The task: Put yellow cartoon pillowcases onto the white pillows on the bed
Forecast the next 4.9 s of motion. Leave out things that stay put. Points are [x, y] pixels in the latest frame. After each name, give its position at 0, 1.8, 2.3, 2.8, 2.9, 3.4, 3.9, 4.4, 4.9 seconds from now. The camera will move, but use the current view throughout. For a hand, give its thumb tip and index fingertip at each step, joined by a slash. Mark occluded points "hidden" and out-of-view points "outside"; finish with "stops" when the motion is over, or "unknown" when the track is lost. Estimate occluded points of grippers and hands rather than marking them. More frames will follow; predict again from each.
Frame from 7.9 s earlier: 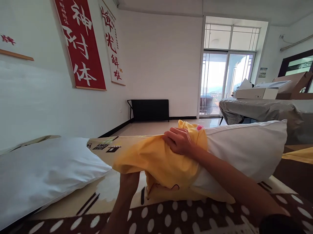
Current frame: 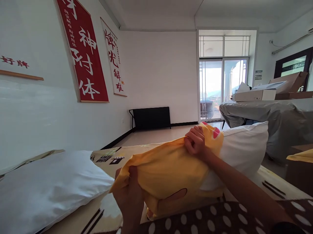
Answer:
yellow cartoon pillowcase: [169, 170] [167, 166] [153, 149] [154, 159] [152, 162] [157, 160] [155, 165] [148, 167] [140, 181]
white pillow: [227, 156] [230, 157] [217, 153] [216, 176] [225, 175] [225, 174] [225, 177] [224, 179] [218, 179]
left hand: [134, 164]/[134, 170] [138, 158]/[130, 156] unknown
right hand: [186, 138]/[188, 143] [213, 150]/[215, 138] [220, 115]/[215, 112] [200, 136]/[196, 135] [201, 133]/[195, 133] [203, 150]/[202, 155] [199, 149]/[197, 152] [208, 134]/[203, 133] [207, 136]/[205, 137]

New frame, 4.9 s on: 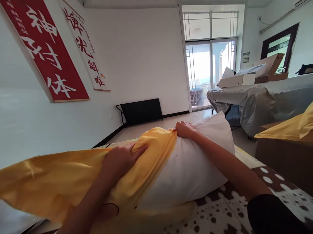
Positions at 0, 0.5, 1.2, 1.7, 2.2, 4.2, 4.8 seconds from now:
yellow cartoon pillowcase: [105, 179] [121, 136] [133, 152] [134, 158] [121, 158] [170, 142] [172, 142]
white pillow: [183, 166] [190, 133] [189, 161] [186, 160] [180, 148] [174, 180] [171, 168]
left hand: [145, 146]/[135, 152] [127, 105]/[111, 113] [178, 192]/[176, 190] [184, 195]/[184, 197] [179, 192]/[182, 190] [146, 159]/[147, 161] [158, 156]/[161, 159]
right hand: [178, 129]/[178, 129] [206, 100]/[199, 98] [185, 132]/[187, 132] [182, 134]/[180, 131] [156, 123]/[156, 125] [186, 151]/[188, 152] [175, 154]/[175, 157]

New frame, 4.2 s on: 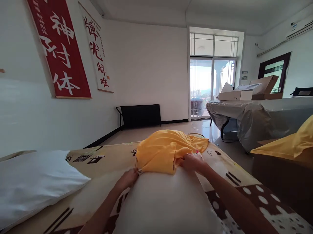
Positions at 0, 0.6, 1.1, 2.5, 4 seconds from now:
yellow cartoon pillowcase: [166, 150] [168, 149] [170, 156] [167, 168] [162, 169]
white pillow: [165, 192] [164, 177] [167, 175] [165, 183] [165, 183]
left hand: [139, 165]/[140, 167] [152, 163]/[155, 166] [146, 182]/[150, 190] [151, 166]/[150, 171] [127, 181]/[123, 191]
right hand: [182, 160]/[183, 161] [170, 162]/[169, 165] [179, 191]/[178, 191] [182, 159]/[181, 164] [183, 162]/[188, 167]

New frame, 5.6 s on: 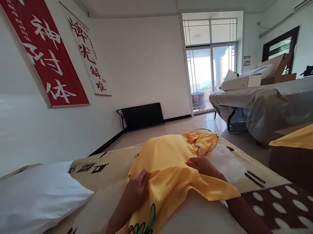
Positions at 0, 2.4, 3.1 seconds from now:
yellow cartoon pillowcase: [171, 172] [170, 172] [165, 159]
left hand: [150, 173]/[147, 183] outside/[169, 206] [115, 174]/[117, 178]
right hand: [187, 163]/[191, 170] [198, 232]/[182, 214] [208, 144]/[205, 145]

